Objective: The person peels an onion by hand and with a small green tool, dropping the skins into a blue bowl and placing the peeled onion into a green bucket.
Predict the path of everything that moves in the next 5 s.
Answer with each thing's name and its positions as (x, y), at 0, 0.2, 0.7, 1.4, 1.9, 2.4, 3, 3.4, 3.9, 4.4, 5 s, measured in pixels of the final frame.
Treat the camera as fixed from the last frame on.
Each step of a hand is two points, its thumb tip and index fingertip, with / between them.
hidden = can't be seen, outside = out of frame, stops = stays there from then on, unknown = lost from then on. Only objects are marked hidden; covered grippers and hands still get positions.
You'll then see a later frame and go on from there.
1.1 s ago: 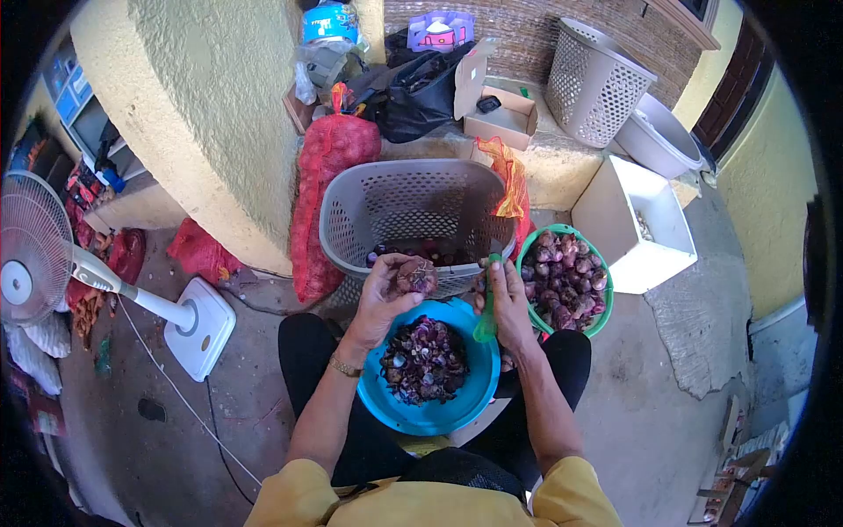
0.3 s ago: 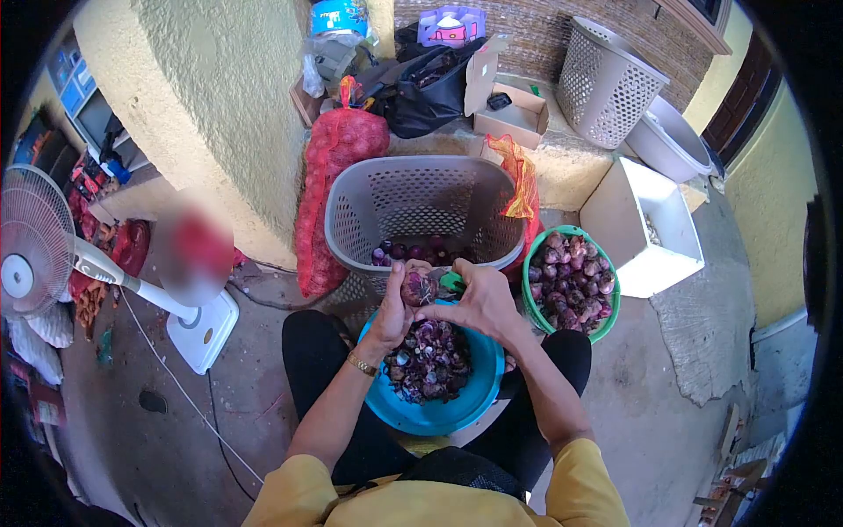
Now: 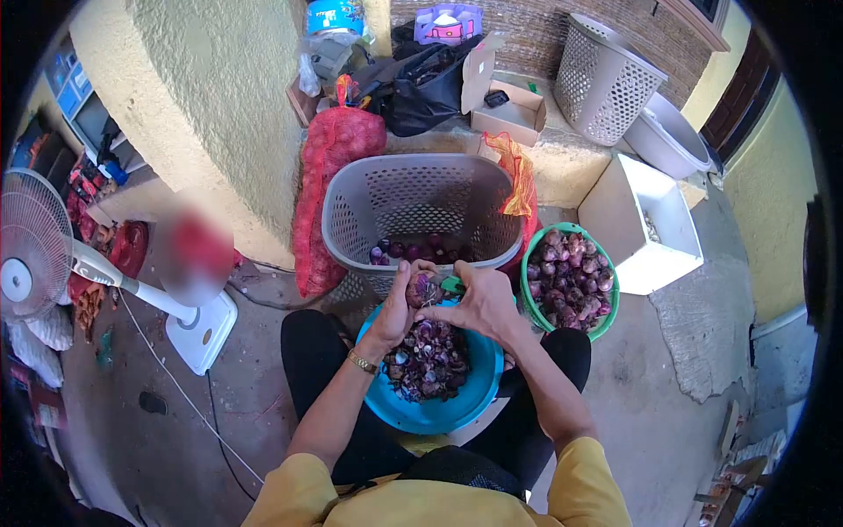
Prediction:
left hand: (398, 259)/(433, 269) (402, 258)/(438, 274) (416, 264)/(440, 276) (401, 269)/(429, 271) (395, 269)/(428, 269) (410, 263)/(448, 278) (397, 266)/(431, 267) (408, 262)/(439, 271) (398, 261)/(444, 273) (391, 274)/(430, 266) (392, 274)/(430, 267)
right hand: (423, 317)/(460, 286) (424, 318)/(460, 284) (425, 319)/(452, 282) (434, 312)/(454, 288) (425, 302)/(435, 294) (440, 308)/(452, 287) (432, 303)/(444, 302) (434, 304)/(454, 290) (435, 307)/(452, 294) (425, 303)/(436, 310) (429, 297)/(441, 307)

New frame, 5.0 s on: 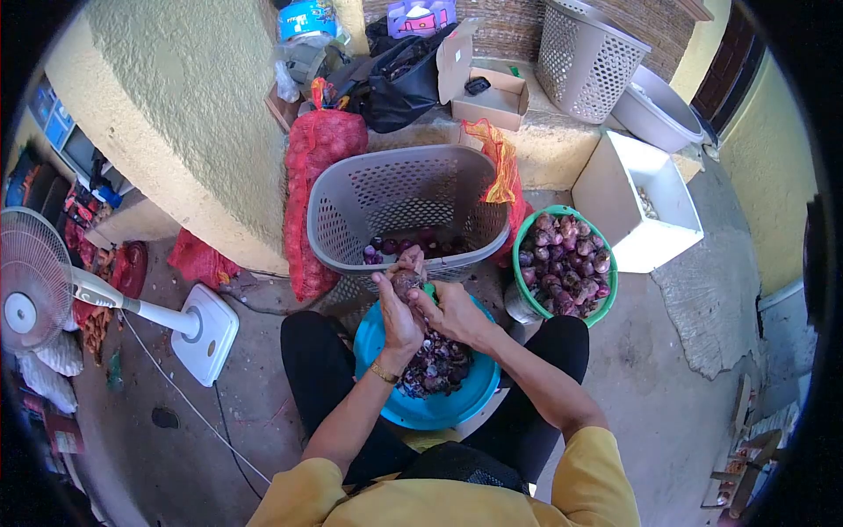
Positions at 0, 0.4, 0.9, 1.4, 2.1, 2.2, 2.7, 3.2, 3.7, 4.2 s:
red onion: (406, 283) (405, 286) (404, 282) (375, 278) (403, 285) (406, 283) (414, 270) (404, 266) (410, 284) (411, 286)
small green-handled knife: (429, 290) (427, 289) (435, 304) (443, 309) (445, 276) (451, 277) (462, 265) (451, 253) (447, 276) (443, 281)
left hand: (372, 274)/(411, 263) (377, 262)/(420, 272) (373, 271)/(406, 266) (340, 261)/(375, 255) (369, 262)/(410, 252) (372, 260)/(414, 250) (428, 287)/(410, 245) (399, 271)/(399, 245) (389, 272)/(416, 269) (391, 275)/(419, 270)
right hand: (412, 294)/(426, 303) (416, 293)/(433, 290) (412, 283)/(420, 312) (429, 334)/(440, 314) (410, 297)/(418, 255) (413, 289)/(423, 252) (433, 265)/(437, 258) (449, 257)/(444, 257) (426, 301)/(447, 271) (420, 304)/(451, 282)

